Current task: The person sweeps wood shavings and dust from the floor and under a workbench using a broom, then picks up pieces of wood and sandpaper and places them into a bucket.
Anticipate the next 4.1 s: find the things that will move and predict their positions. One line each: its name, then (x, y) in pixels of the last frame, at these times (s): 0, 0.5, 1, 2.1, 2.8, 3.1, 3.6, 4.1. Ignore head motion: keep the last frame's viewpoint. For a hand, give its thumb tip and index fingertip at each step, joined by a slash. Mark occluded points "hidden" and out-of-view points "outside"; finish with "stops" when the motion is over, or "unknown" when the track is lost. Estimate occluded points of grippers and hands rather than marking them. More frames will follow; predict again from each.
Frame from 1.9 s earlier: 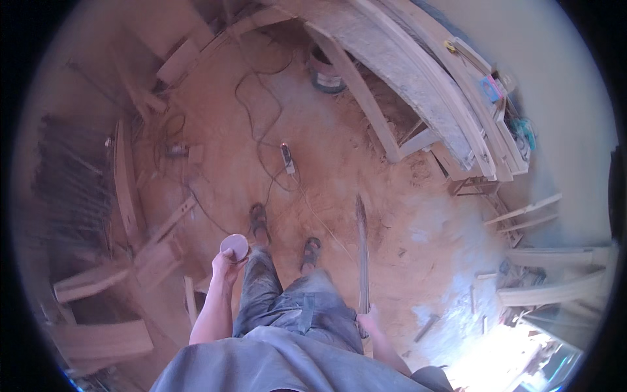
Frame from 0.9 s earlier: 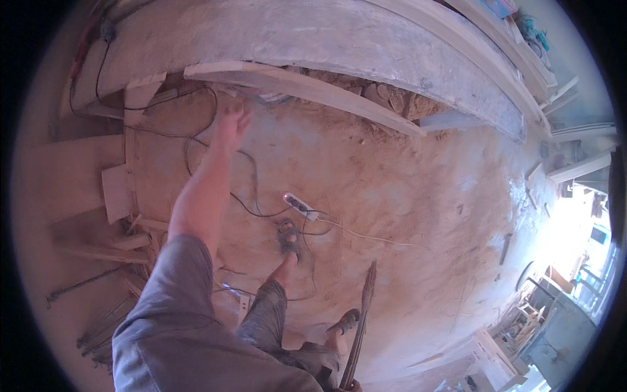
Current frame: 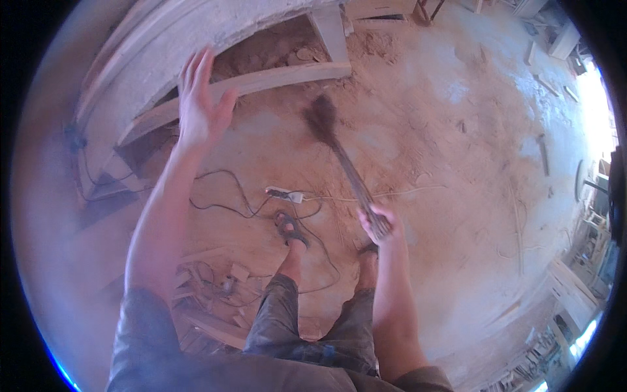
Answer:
twig broom: (347, 167) (347, 198) (266, 124) (327, 144) (310, 126) (310, 66) (280, 77) (294, 60)
left hand: (232, 85)/(210, 49) (263, 17)/outside (267, 20)/outside (271, 20)/outside (269, 15)/outside unknown
right hand: (376, 205)/(367, 205) (358, 280)/(359, 254) (261, 158)/(281, 153) (355, 224)/(348, 197) (346, 186)/(335, 163) (316, 117)/(320, 97) (295, 114)/(303, 110) (290, 90)/(294, 77)

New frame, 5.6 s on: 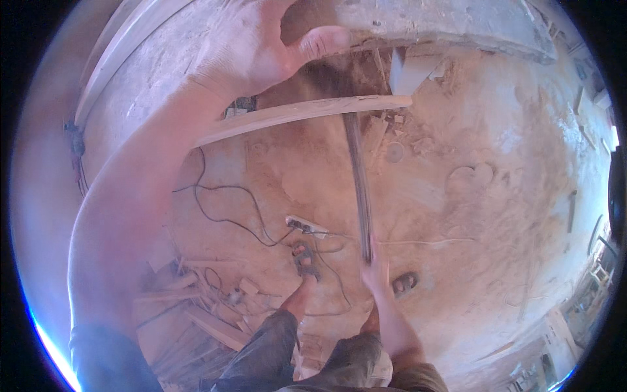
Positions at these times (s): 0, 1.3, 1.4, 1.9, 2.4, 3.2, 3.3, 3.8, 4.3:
twig broom: (358, 171) (344, 227) (382, 256) (297, 236) (428, 263) (331, 212) (323, 203) (324, 204) (309, 210)
small wood scrap: hidden hidden hidden hidden hidden hidden hidden (402, 215) (555, 100)
left hand: (342, 39)/outside (318, 19)/outside (333, 19)/outside (341, 21)/outside (308, 39)/outside (326, 258)/(316, 224) (310, 252)/(302, 220) (311, 260)/(311, 241) (303, 253)/(301, 234)
right hand: (362, 255)/(374, 233) (355, 297)/(353, 281) (384, 323)/(386, 302) (293, 273)/(298, 263) (429, 348)/(429, 328) (339, 279)/(346, 266) (384, 218)/(388, 213) (411, 209)/(408, 207) (563, 108)/(560, 108)

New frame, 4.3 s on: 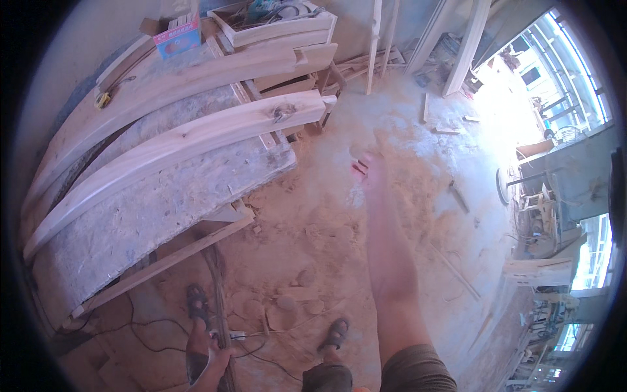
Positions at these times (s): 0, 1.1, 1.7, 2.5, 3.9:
twig broom: (221, 318) (213, 325) (210, 320) (208, 315) (220, 317)
bunch of used sanding discs: (286, 303) (286, 303) (259, 300) (246, 302) (312, 308)
left hand: (231, 350)/(224, 337) (224, 344)/(217, 332) (222, 333)/(219, 330) (220, 333)/(217, 329) (225, 322)/(225, 323)
right hand: (366, 155)/(369, 153) (294, 320)/(304, 314) (260, 304)/(263, 292) (257, 304)/(258, 296) (329, 323)/(331, 320)

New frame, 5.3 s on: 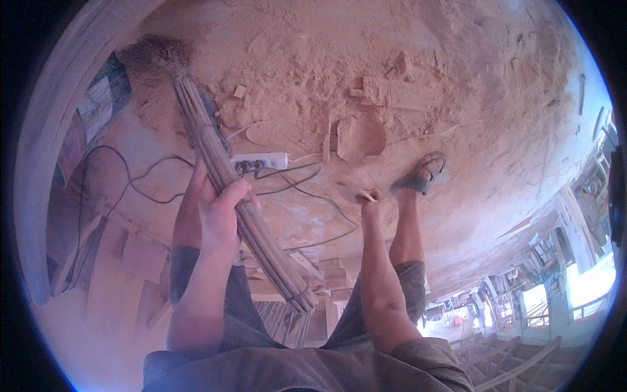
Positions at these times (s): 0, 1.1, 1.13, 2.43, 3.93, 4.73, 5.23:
twig broom: (225, 176) (205, 179) (202, 180) (204, 200) (377, 121) (379, 147) (405, 171)
bunch of used sanding discs: (362, 195) (283, 141) (270, 144) (86, 181) hidden hidden hidden
tan sanding disc: hidden hidden hidden hidden (162, 108) (260, 154) (286, 150)
left hand: (243, 183)/(234, 156) (229, 199)/(222, 190) (229, 201)/(222, 191) (254, 262)/(232, 236) (164, 99)/(161, 97) (255, 166)/(258, 156) (285, 145)/(280, 136)
right hand: (363, 192)/(362, 191) (302, 145)/(297, 125) (293, 144)/(289, 125) (83, 187)/(85, 157) (348, 257)/(365, 230) (357, 259)/(374, 226) (372, 266)/(387, 235)

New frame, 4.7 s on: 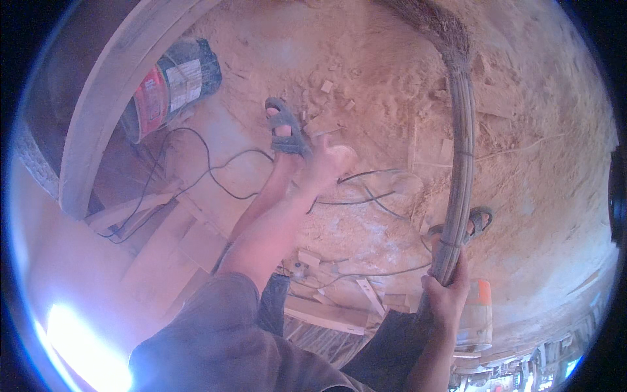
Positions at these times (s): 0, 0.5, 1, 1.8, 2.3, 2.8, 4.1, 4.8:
twig broom: (463, 147) (491, 174) (501, 208) (531, 165) (445, 153) (320, 14) (251, 21) (180, 48)
plastic bucket with red and black label: (171, 86) (171, 86) (171, 86) (171, 86) (171, 86) (169, 95) (187, 202) (177, 210)
tan sanding disc: (342, 157) (370, 156) (417, 195) (184, 172) hidden hidden hidden hidden
pale rectangular sandpaper piece: hidden (379, 134) (430, 197) (174, 146) hidden hidden (193, 181) (202, 175)
left hand: (336, 167)/(340, 158) (369, 151)/(365, 143) (411, 188)/(412, 177) (236, 164)/(230, 154) (287, 134)/(286, 131) (288, 127)/(288, 124) (230, 223)/(231, 216) (237, 219)/(242, 218)
right hand: (429, 278)/(454, 242) (446, 288)/(467, 254) (453, 295)/(474, 262) (458, 274)/(471, 253) (377, 328)/(416, 292) (364, 78)/(360, 42) (296, 54)/(288, 16) (205, 69)/(202, 39)

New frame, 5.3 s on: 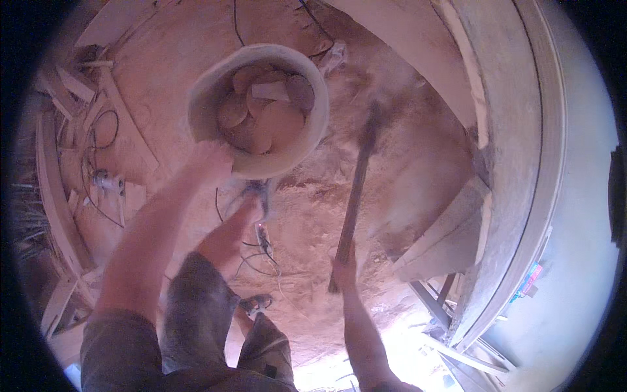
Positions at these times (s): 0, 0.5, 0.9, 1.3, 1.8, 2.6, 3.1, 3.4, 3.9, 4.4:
twig broom: (356, 196) (418, 131) (355, 234) (432, 150) (417, 202) (429, 188) (356, 184) (319, 282) (307, 136) (281, 191)
plastic bucket with red and black label: (258, 112) (258, 109) (245, 107) (263, 107) (261, 109) (270, 113) (265, 112) (263, 112) (211, 86) (189, 105)
pale rectangular sandpaper piece: (269, 91) (273, 92) (261, 92) (276, 91) (272, 90) (280, 93) (275, 92) (277, 92) (231, 76) (215, 86)
left hand: (219, 174)/(215, 172) (229, 183)/(227, 182) (225, 181)/(224, 180) (232, 178)/(231, 174) (227, 177)/(227, 173) (223, 181)/(231, 166) (225, 174)/(229, 167) (225, 176)/(227, 168) (169, 153)/(171, 141) (204, 185)/(209, 163)
right hand: (335, 256)/(355, 238) (396, 155)/(402, 152) (325, 290)/(345, 278) (419, 151)/(417, 159) (395, 220)/(401, 218) (403, 199)/(403, 197) (317, 248)/(342, 228) (288, 357)/(308, 341) (299, 185)/(294, 172) (252, 270)/(260, 237)

